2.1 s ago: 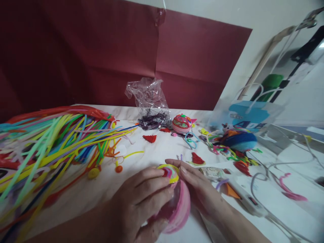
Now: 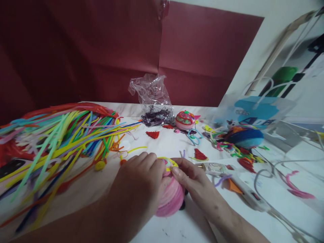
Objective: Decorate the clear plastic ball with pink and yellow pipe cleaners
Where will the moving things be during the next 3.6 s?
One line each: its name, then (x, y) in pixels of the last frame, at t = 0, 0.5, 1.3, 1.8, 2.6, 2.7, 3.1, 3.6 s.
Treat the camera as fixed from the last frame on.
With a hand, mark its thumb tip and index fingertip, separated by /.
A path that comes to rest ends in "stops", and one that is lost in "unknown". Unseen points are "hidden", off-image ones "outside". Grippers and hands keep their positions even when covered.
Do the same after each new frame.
clear plastic ball with pink and yellow pipe cleaners: (168, 189) (171, 194) (167, 191) (170, 190) (176, 193) (177, 193) (172, 190) (168, 189)
left hand: (161, 171)/(161, 179) (164, 169)/(165, 186) (164, 185)/(175, 175) (167, 182)/(176, 174) (170, 188)/(181, 187) (170, 188)/(182, 185) (162, 187)/(167, 179) (155, 181)/(154, 187)
right hand: (170, 166)/(164, 165) (169, 168)/(165, 167) (171, 166)/(166, 166) (171, 171)/(164, 161) (175, 170)/(167, 164) stops

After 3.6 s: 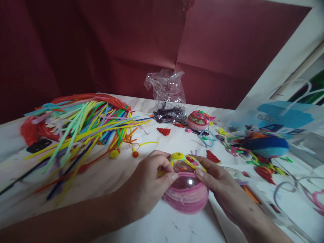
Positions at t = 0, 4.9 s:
clear plastic ball with pink and yellow pipe cleaners: (185, 184) (151, 175)
left hand: (171, 173)/(171, 179) (142, 181)/(161, 152)

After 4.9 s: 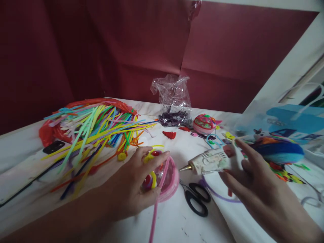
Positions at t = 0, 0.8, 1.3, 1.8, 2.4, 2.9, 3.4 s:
left hand: (152, 183)/(170, 155) (163, 191)/(167, 158) (163, 184)/(166, 160) (157, 173)/(167, 159) (156, 179)/(167, 159) stops

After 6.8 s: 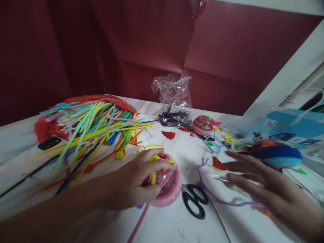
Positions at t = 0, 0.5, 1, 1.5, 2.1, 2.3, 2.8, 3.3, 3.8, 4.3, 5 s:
clear plastic ball with pink and yellow pipe cleaners: (164, 181) (167, 181) (169, 182) (176, 186) (181, 187) stops
left hand: (158, 185)/(177, 171) (162, 186)/(174, 148) (163, 191)/(174, 149) (174, 194)/(183, 152) (181, 195)/(185, 151) (181, 194)/(186, 155) (181, 196)/(187, 159) (177, 197)/(184, 159) (171, 196)/(183, 163) (169, 197)/(177, 161) (164, 192)/(158, 198)
right hand: (220, 169)/(212, 153) (173, 172)/(163, 149) (176, 167)/(165, 150) (177, 184)/(166, 157) (187, 185)/(171, 161) (189, 185)/(171, 162) (191, 185)/(171, 161) (192, 184)/(174, 162) (193, 184)/(174, 163) (193, 183)/(176, 163) (191, 181)/(177, 163)

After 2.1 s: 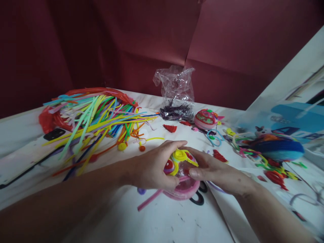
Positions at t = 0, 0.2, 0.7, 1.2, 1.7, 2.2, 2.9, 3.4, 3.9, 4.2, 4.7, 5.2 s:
left hand: (181, 182)/(186, 142) (180, 182)/(187, 146) (180, 183)/(187, 149) (177, 184)/(184, 150) (171, 183)/(183, 153) (170, 184)/(178, 151) (164, 179)/(159, 184) (161, 173)/(157, 177) (164, 171)/(157, 173) (166, 173)/(165, 154) (168, 183)/(172, 154) (172, 186)/(173, 157)
right hand: (187, 172)/(172, 152) (189, 172)/(172, 153) (190, 172)/(172, 151) (192, 172)/(174, 153) (192, 172)/(175, 153) (192, 172)/(177, 154) (191, 170)/(177, 154) (192, 171)/(176, 153) (190, 170)/(175, 152) (192, 171)/(176, 152) (201, 166)/(176, 155) (201, 172)/(175, 155)

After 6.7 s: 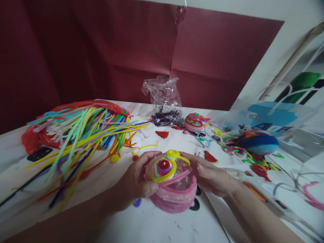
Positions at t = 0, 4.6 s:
clear plastic ball with pink and yellow pipe cleaners: (172, 182) (155, 160)
white hot glue gun: (244, 178) (211, 166)
left hand: (159, 189)/(163, 155) (149, 166)/(145, 143)
right hand: (195, 165)/(169, 154) (205, 167)/(211, 148)

